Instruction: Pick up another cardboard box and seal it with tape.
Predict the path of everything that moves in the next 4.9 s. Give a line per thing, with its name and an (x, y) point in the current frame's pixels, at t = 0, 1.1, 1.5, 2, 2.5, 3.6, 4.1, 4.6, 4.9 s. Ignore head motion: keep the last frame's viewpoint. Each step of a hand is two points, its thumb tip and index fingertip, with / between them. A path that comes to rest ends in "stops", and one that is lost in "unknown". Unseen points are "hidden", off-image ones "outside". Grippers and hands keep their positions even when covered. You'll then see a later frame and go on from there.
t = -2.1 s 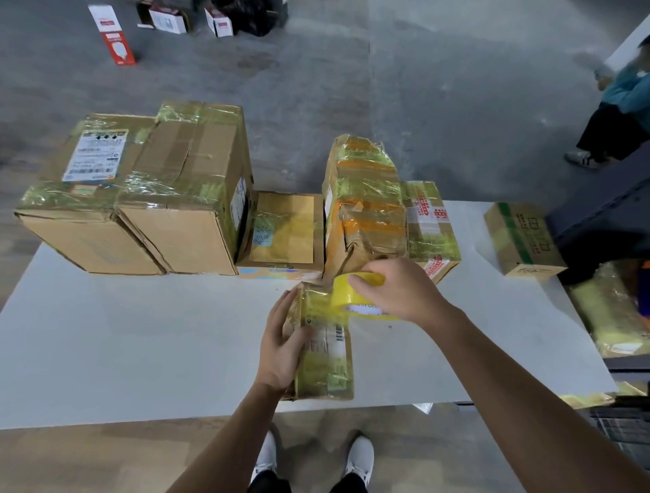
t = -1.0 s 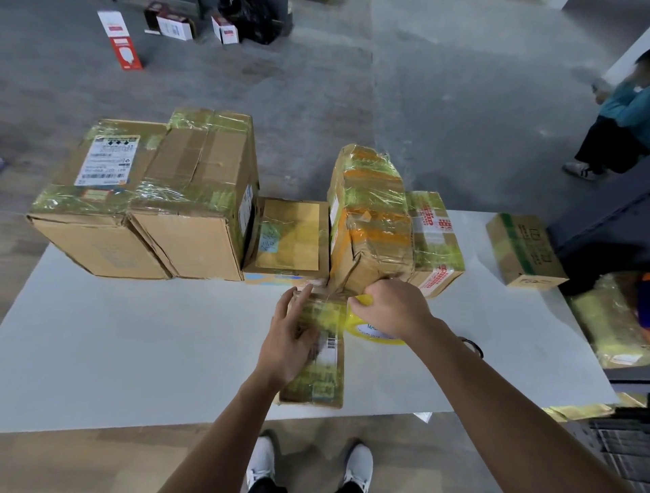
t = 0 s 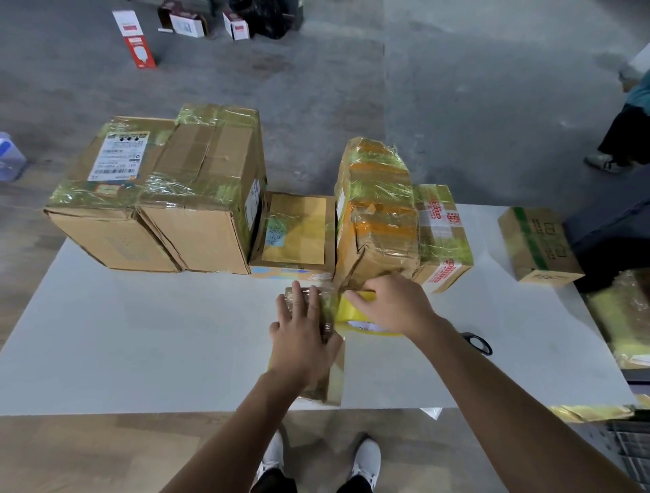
small taped cardboard box: (320, 351) (328, 358) (314, 356) (313, 351) (316, 351) (318, 350) (306, 350) (286, 333) (284, 329)
yellow tape roll: (366, 313) (359, 312) (325, 306) (336, 310) (340, 308) (375, 325) (377, 330) (365, 343) (361, 353)
left hand: (337, 330)/(313, 284) (314, 332)/(324, 291) (301, 329)/(299, 296) (301, 321)/(295, 297) (301, 347)/(303, 322) (345, 345)/(328, 303) (349, 346)/(351, 302) (331, 347)/(351, 309) (321, 343)/(346, 309)
right hand: (346, 290)/(378, 308) (343, 288)/(346, 291) (317, 287)/(319, 285) (320, 285)/(342, 296) (323, 282)/(344, 287) (358, 307)/(386, 316) (353, 309)/(372, 315) (345, 324)/(362, 328) (360, 314)/(366, 337)

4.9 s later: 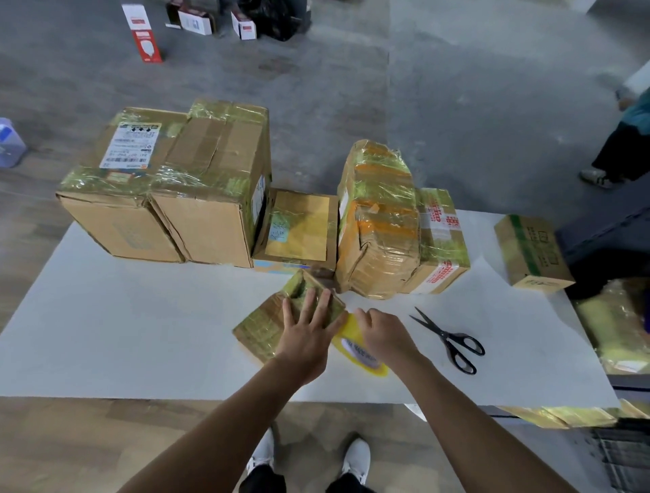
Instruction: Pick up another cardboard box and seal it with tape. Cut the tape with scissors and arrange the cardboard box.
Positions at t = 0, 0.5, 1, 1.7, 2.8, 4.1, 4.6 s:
small taped cardboard box: (284, 321) (298, 310) stops
yellow tape roll: (361, 346) (387, 352) (411, 348) (411, 348) (355, 370) (337, 370) (328, 376)
black-handled scissors: (448, 340) (448, 340) (480, 346) (456, 342) (407, 325) (366, 325) (367, 329)
left hand: (320, 336)/(346, 304) (361, 329)/(367, 307) (452, 333)/(450, 318) (407, 322)/(414, 313) (338, 339)/(333, 342) (328, 340)/(310, 331) (327, 343)/(299, 328)
right hand: (360, 310)/(365, 331) (378, 302)/(387, 324) (460, 331)/(457, 329) (445, 351)/(436, 336) (401, 332)/(392, 319) (372, 332)/(364, 328) (366, 333)/(366, 334)

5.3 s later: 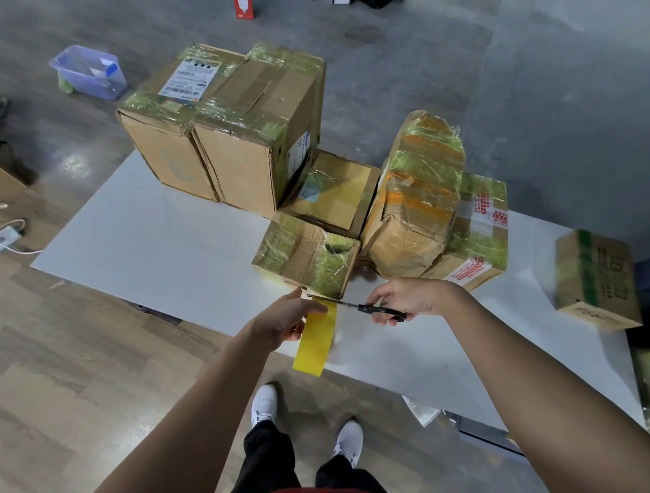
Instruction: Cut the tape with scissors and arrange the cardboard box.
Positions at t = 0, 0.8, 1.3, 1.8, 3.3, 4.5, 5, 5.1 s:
small taped cardboard box: (306, 256) (306, 256) (306, 256) (306, 256) (306, 256) (316, 313) stops
yellow tape roll: (315, 336) (311, 339) (311, 342) (354, 345) (437, 359) (436, 345) stops
black-handled scissors: (366, 308) (362, 311) (359, 312) (395, 324) (482, 369) stops
left hand: (323, 309)/(302, 288) (323, 311)/(299, 286) (328, 313)/(303, 282) (354, 323)/(352, 324) (404, 292)/(410, 296) (314, 263)/(301, 268) (324, 276)/(303, 282) (319, 273)/(304, 287)
right hand: (372, 319)/(366, 313) (373, 319)/(363, 315) (362, 322)/(358, 318) (401, 340)/(391, 331) (434, 305)/(432, 302) (323, 267)/(363, 269) (359, 276)/(371, 267) (358, 279)/(360, 280)

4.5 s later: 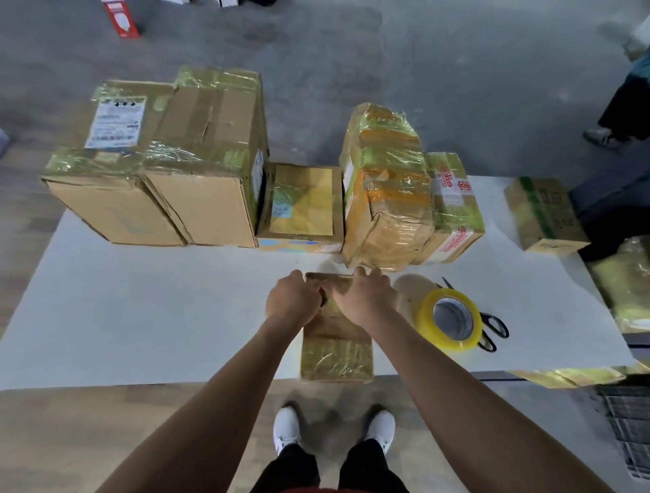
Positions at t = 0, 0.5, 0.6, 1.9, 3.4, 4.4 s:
small taped cardboard box: (337, 328) (340, 330) (336, 330) (353, 327) (356, 333) (357, 326)
left hand: (314, 280)/(301, 288) (327, 289)/(307, 301) (322, 287)/(310, 305) (325, 281)/(334, 304) (334, 292)/(336, 272) (349, 294)/(329, 297)
right hand: (325, 280)/(359, 269) (361, 278)/(366, 265) (361, 281)/(361, 281) (362, 274)/(361, 301) (354, 269)/(347, 272) (364, 278)/(367, 268)

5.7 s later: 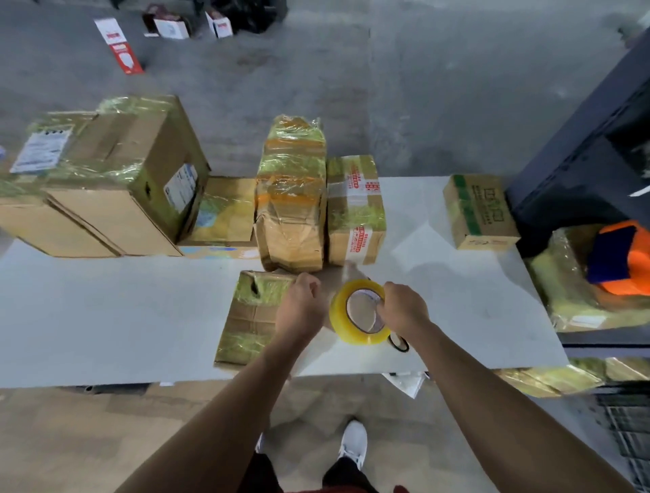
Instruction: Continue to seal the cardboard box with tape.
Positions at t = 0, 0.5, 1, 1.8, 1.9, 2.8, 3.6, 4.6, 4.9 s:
small taped cardboard box: (254, 321) (267, 326) stops
yellow tape roll: (361, 312) (320, 280) (264, 274) (264, 288) (264, 287) (258, 287) (252, 284) (254, 282) (239, 278)
left hand: (315, 285)/(318, 293) (319, 300)/(323, 285) (298, 287)/(303, 283) (266, 264)/(272, 272) (266, 266)/(267, 272) (271, 263)/(267, 270) (252, 270)/(260, 278) (258, 265)/(255, 263) (243, 268)/(238, 267)
right hand: (382, 296)/(387, 295) (346, 266)/(351, 272) (315, 243)/(305, 280) (300, 243)/(308, 281) (298, 244)/(310, 282) (285, 248)/(298, 282) (277, 251)/(293, 282) (288, 253)/(298, 281) (269, 248)/(292, 272)

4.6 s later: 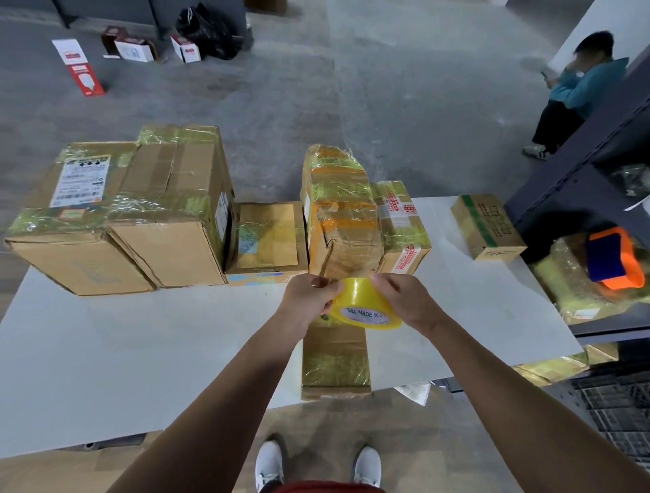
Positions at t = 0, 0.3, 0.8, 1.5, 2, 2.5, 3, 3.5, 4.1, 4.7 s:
yellow tape roll: (364, 303) (366, 301) (366, 306) (351, 302) (348, 300) (347, 301) (344, 302) (368, 300) (383, 304) (395, 319)
left hand: (338, 288)/(330, 286) (321, 292)/(320, 291) (315, 289)/(309, 295) (299, 302)/(296, 308) (305, 306)/(303, 311) (297, 302)/(303, 306) (303, 294)/(303, 294) (308, 296)/(310, 292) (345, 330)/(330, 294) (346, 332)/(328, 303)
right hand: (370, 274)/(385, 299) (356, 271)/(390, 291) (363, 282)/(384, 302) (327, 276)/(360, 291) (327, 273)/(358, 288) (326, 275)/(358, 288) (325, 275)/(358, 289) (350, 278)/(383, 289) (360, 281)/(384, 297) (366, 301)/(395, 310)

